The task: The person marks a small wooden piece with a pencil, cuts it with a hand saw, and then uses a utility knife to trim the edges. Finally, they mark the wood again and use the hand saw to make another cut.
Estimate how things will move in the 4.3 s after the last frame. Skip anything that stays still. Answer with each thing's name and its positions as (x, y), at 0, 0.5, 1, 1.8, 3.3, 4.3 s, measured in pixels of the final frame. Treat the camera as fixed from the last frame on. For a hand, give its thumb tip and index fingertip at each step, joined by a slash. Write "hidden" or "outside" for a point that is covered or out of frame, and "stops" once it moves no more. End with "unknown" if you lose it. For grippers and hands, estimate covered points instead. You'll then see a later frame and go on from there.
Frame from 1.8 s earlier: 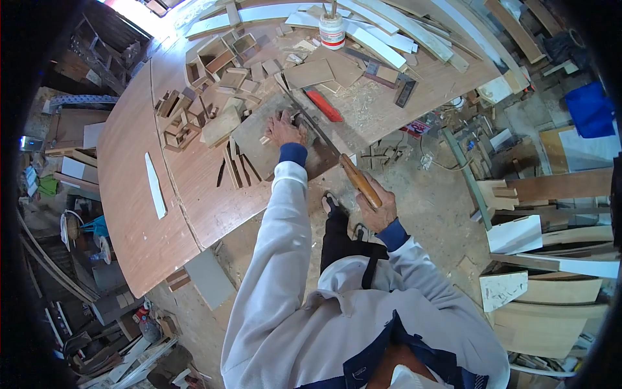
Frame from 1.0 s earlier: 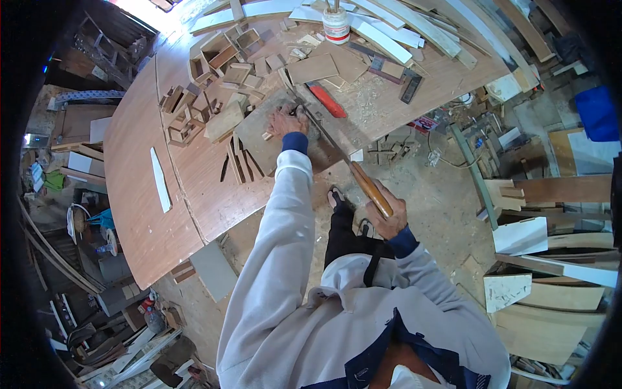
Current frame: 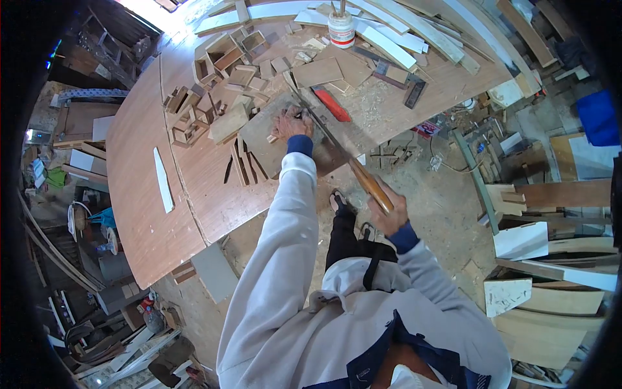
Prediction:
hand saw with wooden handle: (347, 157) (351, 163) (343, 153) (361, 181) stops
left hand: (307, 113)/(300, 113) (306, 113)/(301, 110) (307, 122)/(296, 111) (305, 128)/(296, 110) (306, 112)/(300, 109) (305, 113)/(299, 110)
right hand: (373, 200)/(375, 178) (376, 206)/(380, 183) (366, 195)/(369, 174) (387, 227)/(388, 206) (393, 230)/(397, 203) (390, 225)/(391, 197)

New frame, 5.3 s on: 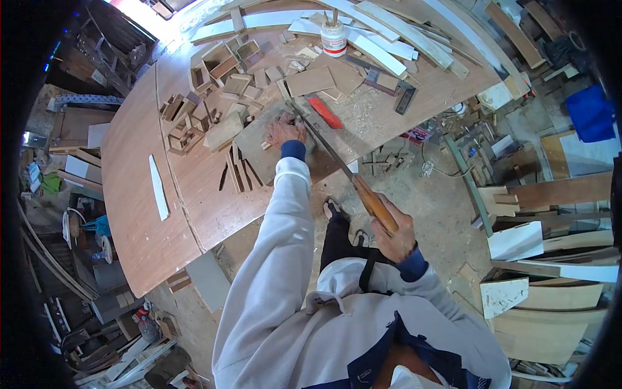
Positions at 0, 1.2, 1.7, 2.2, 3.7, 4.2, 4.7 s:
hand saw with wooden handle: (348, 171) (354, 180) (348, 174) (346, 168) (354, 181) (338, 165) (356, 188)
left hand: (299, 119)/(293, 118) (299, 122)/(293, 117) (297, 119)/(292, 119) (301, 126)/(290, 117) (295, 132)/(293, 120) (303, 138)/(291, 120) (299, 134)/(292, 120)
right hand: (378, 221)/(377, 197) (382, 226)/(385, 197) (379, 222)/(382, 195) (372, 213)/(376, 186) (381, 228)/(383, 200) (362, 209)/(367, 180) (384, 236)/(388, 207)

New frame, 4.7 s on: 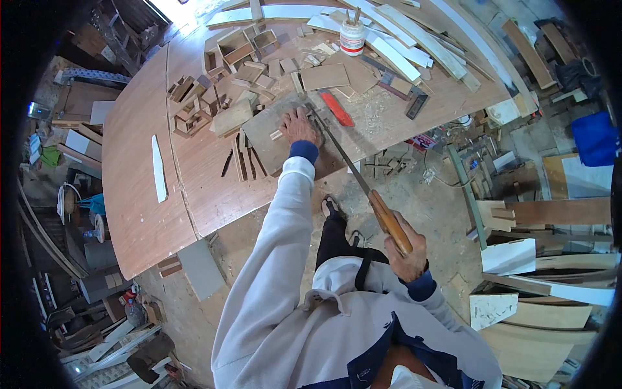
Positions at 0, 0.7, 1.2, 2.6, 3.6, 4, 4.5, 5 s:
hand saw with wooden handle: (364, 186) (346, 155) (347, 159) (357, 173) (359, 178) (362, 181) (351, 165) (341, 149)
right hand: (388, 236)/(395, 207) (370, 200)/(374, 173) (373, 204)/(375, 177) (381, 221)/(387, 193) (384, 226)/(387, 201) (386, 229)/(389, 204) (377, 213)/(380, 187) (367, 197)/(371, 171)

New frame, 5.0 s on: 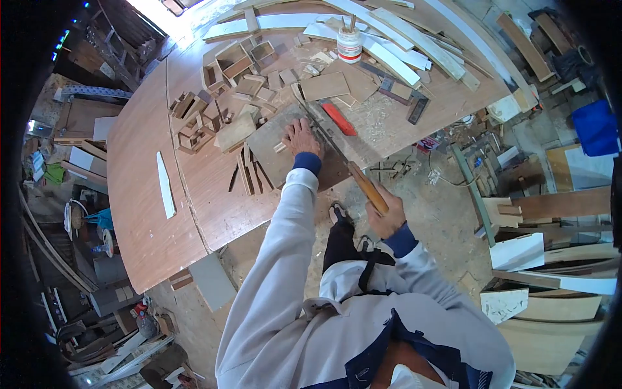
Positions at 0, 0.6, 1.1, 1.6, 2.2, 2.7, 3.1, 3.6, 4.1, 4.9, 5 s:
hand saw with wooden handle: (345, 160) (364, 185) (368, 190) (366, 186) (346, 159) (348, 161) (347, 159) (350, 162) (357, 174) (352, 167) (362, 183)
right hand: (374, 206)/(376, 181) (390, 231)/(393, 205) (392, 234)/(395, 206) (391, 233)/(394, 205) (373, 202)/(374, 177) (375, 204)/(376, 177) (376, 203)/(378, 179) (377, 210)/(380, 185) (384, 221)/(387, 194) (378, 209)/(378, 185) (388, 226)/(388, 203)

